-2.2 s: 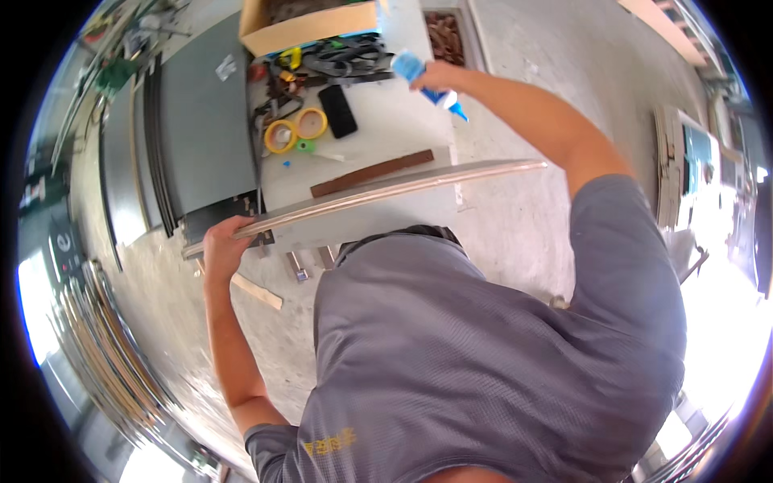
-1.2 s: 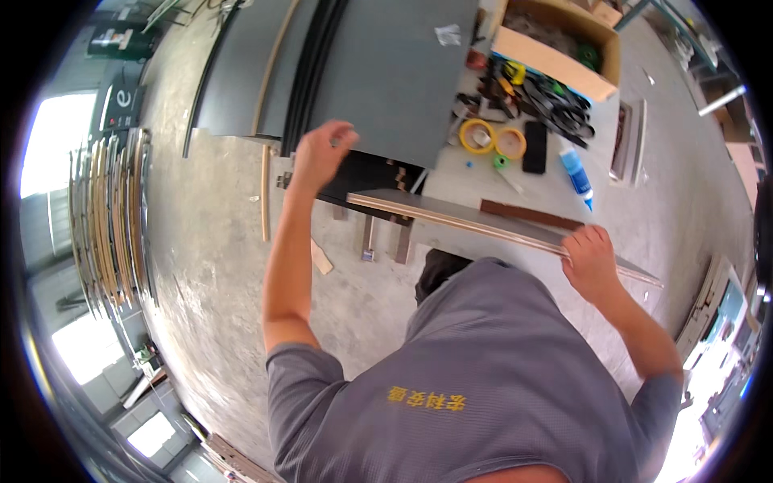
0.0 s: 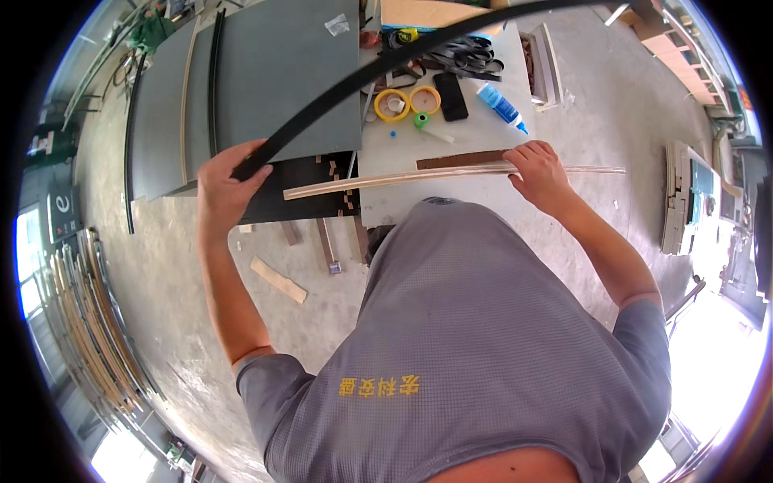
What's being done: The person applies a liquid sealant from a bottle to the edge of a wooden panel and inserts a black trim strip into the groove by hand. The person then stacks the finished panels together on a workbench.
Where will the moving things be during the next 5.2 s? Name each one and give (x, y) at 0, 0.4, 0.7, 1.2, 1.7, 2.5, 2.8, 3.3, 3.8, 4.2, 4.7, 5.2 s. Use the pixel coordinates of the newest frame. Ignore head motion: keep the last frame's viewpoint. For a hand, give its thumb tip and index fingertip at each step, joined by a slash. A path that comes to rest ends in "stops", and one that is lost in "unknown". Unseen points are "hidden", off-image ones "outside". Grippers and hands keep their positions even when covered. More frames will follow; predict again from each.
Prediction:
gray wooden panel: (457, 173) (451, 171) (442, 172) (442, 172) (444, 165) (447, 167) (444, 170) (458, 166) (473, 170) (465, 171) stops
black trim strip: (417, 48) (468, 93) (470, 129) (435, 169) (439, 157) (442, 161) (441, 164) (462, 160) (488, 168) (479, 169) (477, 168) (470, 180)
left hand: (263, 167)/(259, 141) (316, 170)/(321, 143) (306, 188)/(313, 159) (263, 196)/(264, 193) (272, 187)/(277, 190) (278, 187)/(285, 191) (279, 189)/(285, 192) (256, 195)/(262, 195) (260, 195)/(267, 194) (266, 194)/(272, 196) (267, 195)/(273, 198) (400, 94)/(399, 84)
right hand: (515, 174)/(510, 159) (523, 179)/(519, 156) (559, 137)/(556, 104) (532, 176)/(537, 157) unknown

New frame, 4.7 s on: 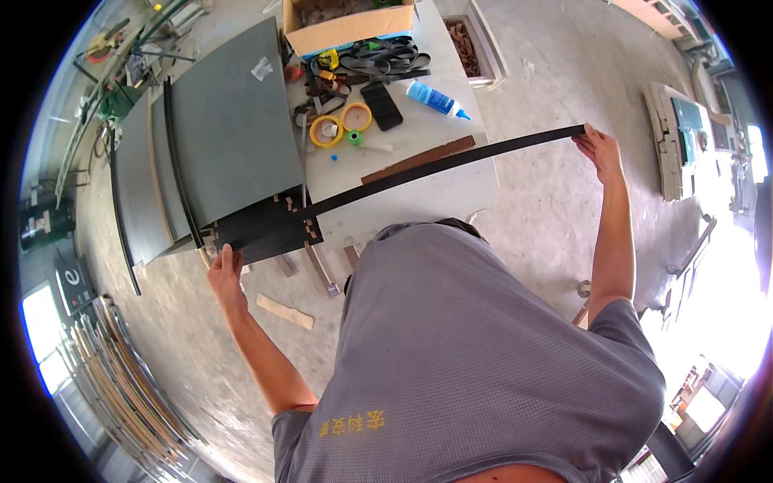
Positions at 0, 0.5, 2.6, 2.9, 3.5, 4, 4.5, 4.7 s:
gray wooden panel: (405, 178) (417, 176) (539, 135) (499, 145) (487, 156) (517, 159) (510, 155) (507, 152)
black trim strip: (405, 175) (418, 183) (548, 137) (554, 138) (558, 147) (522, 161) (510, 156) (510, 153)
black rubber band: hidden hidden (519, 141) (539, 147) (562, 147) (490, 156) (470, 156) (538, 146)
left hand: (225, 246)/(234, 246) (315, 125)/(314, 114) (539, 146)/(538, 132) (540, 147)/(540, 135) (541, 153)/(544, 138) (515, 167)/(524, 139) (507, 162)/(510, 140) (504, 163)/(509, 139)
right hand: (587, 124)/(578, 131) (588, 128)/(582, 129) (528, 136)/(524, 141) (541, 134)/(540, 139) (567, 172)/(563, 166) (503, 174)/(499, 174) (490, 170)/(484, 169) (508, 173)/(504, 174)

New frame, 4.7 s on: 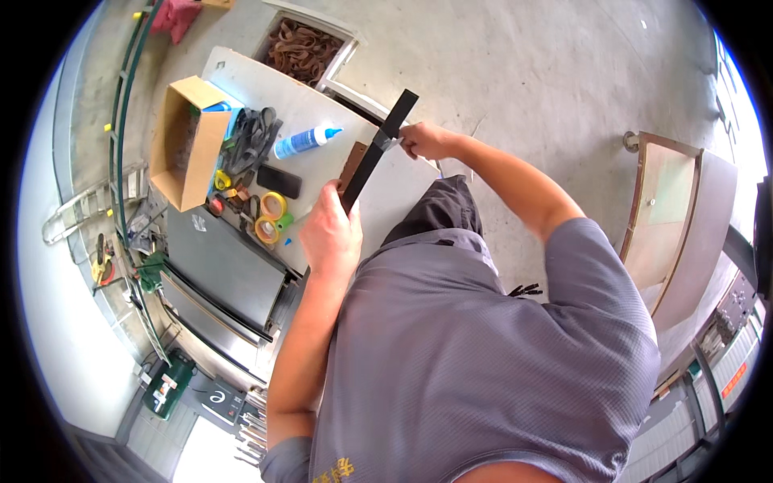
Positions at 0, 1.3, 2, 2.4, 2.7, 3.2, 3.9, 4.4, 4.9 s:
gray wooden panel: (341, 205) (310, 257) (294, 299) (305, 293) (316, 296) (322, 292) (325, 291) (321, 299) (317, 301)
black trim strip: (353, 191) (321, 272) (293, 299) (304, 292) (314, 295) (320, 291) (337, 297) (332, 305) (317, 300)
black rubber band: hidden (195, 225) (292, 332) (298, 315) (313, 303) (324, 293) (292, 370) (314, 332) (346, 255)
left hand: (355, 206)/(337, 184) (195, 237)/(193, 228) (290, 338)/(279, 333) (297, 324)/(286, 315) (308, 313)/(297, 302) (313, 305)/(312, 297) (277, 376)/(282, 372) (332, 345)/(331, 345) (360, 273)/(349, 271)
right hand: (415, 147)/(412, 152) (359, 213)/(335, 208) (305, 286)/(285, 284) (317, 279)/(288, 284) (327, 280)/(301, 286) (334, 280)/(307, 280) (334, 280)/(322, 281) (335, 288)/(312, 290) (325, 293)/(300, 292)

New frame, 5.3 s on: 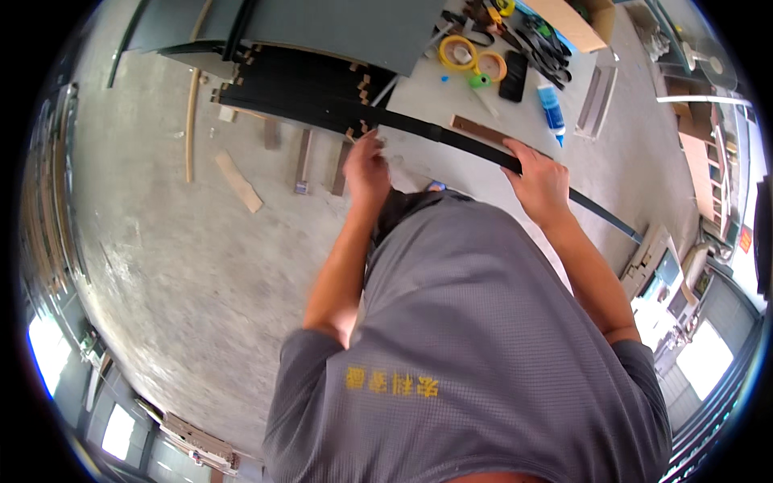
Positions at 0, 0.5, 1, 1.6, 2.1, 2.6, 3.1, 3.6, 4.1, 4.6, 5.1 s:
gray wooden panel: (477, 147) (485, 147) (546, 178) (554, 183) (557, 180) (553, 180) (553, 176) (534, 167) (497, 164) (441, 92) (319, 99)
black trim strip: (477, 147) (488, 149) (560, 184) (575, 197) (574, 193) (570, 194) (560, 187) (532, 176) (494, 161) (520, 163) (381, 111)
black rubber band: hidden hidden hidden (617, 227) (619, 225) (618, 228) (618, 226) (617, 222) (617, 115) outside outside
black rubber band: (435, 133) (446, 133) (544, 167) (575, 169) (567, 163) (556, 162) (536, 143) (481, 126) (414, 133) (279, 283) (252, 222)
left hand: (377, 153)/(377, 140) (335, 101)/(322, 98) (302, 94)/(302, 99) (298, 99)/(299, 109) (298, 100)/(297, 103) (292, 107)/(290, 110) (300, 109)/(291, 107) (310, 106)/(283, 102) (337, 104)/(358, 110) (239, 246)/(245, 228) (260, 253)/(262, 250)
right hand: (508, 169)/(509, 143) (516, 176)/(524, 163) (630, 225)/(630, 225) (629, 230)/(621, 231) (631, 229)/(622, 230) (630, 231)/(621, 233) (630, 230)/(621, 233) (628, 232)/(620, 232) (630, 242)/(622, 216) (682, 91)/(660, 45) outside

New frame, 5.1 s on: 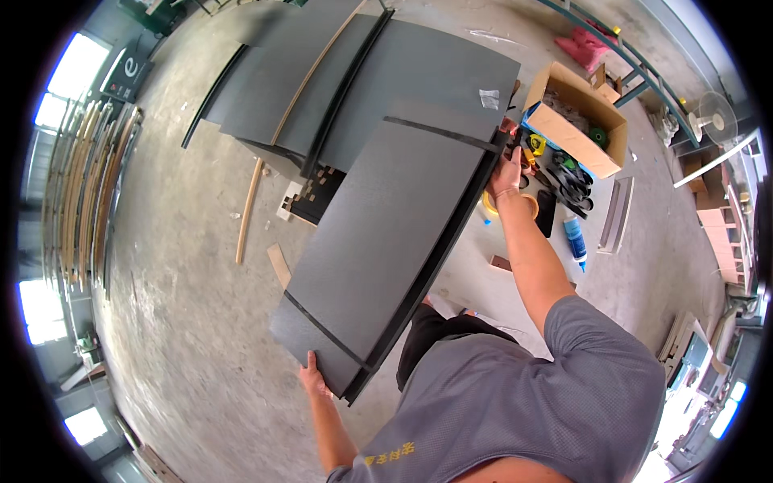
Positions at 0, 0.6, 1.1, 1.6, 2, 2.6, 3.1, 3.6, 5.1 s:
gray wooden panel: (386, 235) (397, 133) (402, 109) stops
black trim strip: (437, 256) (452, 147) (455, 121) (461, 124) stops
black rubber band: (441, 130) (439, 45) (445, 34) (452, 36) stops
black rubber band: (326, 331) (368, 197) (378, 165) stops
gray wooden panel: (284, 70) (284, 70) (284, 70) (286, 69) (290, 79) (288, 71) (429, 151) (599, 331) (529, 288)
left hand: (310, 351)/(311, 349) (347, 237)/(357, 236) (361, 202)/(370, 209) (264, 147)/(270, 155) (272, 161)/(277, 164) (273, 137)/(274, 133) (215, 325)/(233, 283) (449, 243)/(459, 207) (431, 224)/(450, 230)
right hand: (518, 145)/(483, 139) (482, 139)/(454, 142) (470, 142)/(467, 144) (457, 173)/(470, 155) (458, 174)/(472, 156) (462, 173)/(474, 156) (547, 103)/(507, 74) (703, 380)/(710, 361) (583, 244)/(593, 236)

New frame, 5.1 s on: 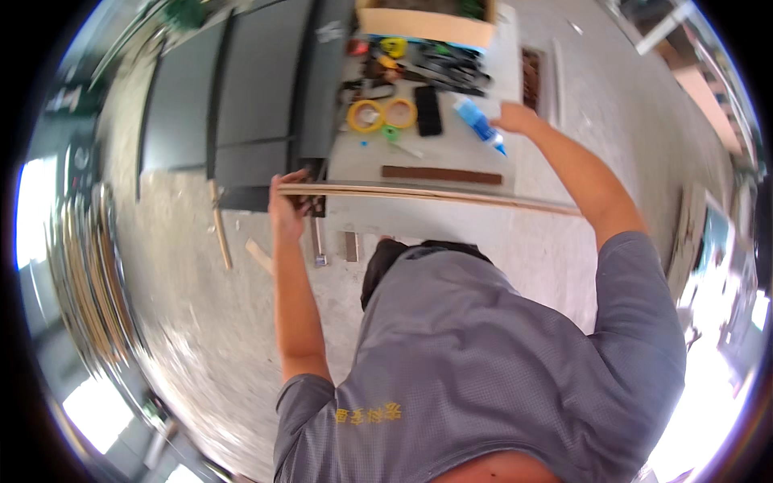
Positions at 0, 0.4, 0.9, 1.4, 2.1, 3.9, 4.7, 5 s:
blue sealant bottle: (479, 124) (485, 125) (339, 102) (256, 193) (244, 202) (293, 181) (346, 185) (374, 186)
gray wooden panel: (429, 194) (385, 196) (375, 196) (383, 205) (382, 211) (352, 192) (371, 198) (381, 198)
left hand: (277, 177)/(301, 173) (283, 181)/(303, 170) (323, 192)/(317, 176) (324, 191)/(314, 176) stops
right hand: (492, 126)/(508, 114) (485, 131)/(494, 119) (386, 104)/(397, 66) (281, 202)/(272, 170) (278, 206)/(269, 170) (319, 186)/(328, 169) (362, 190)/(378, 172) (388, 189)/(402, 174)

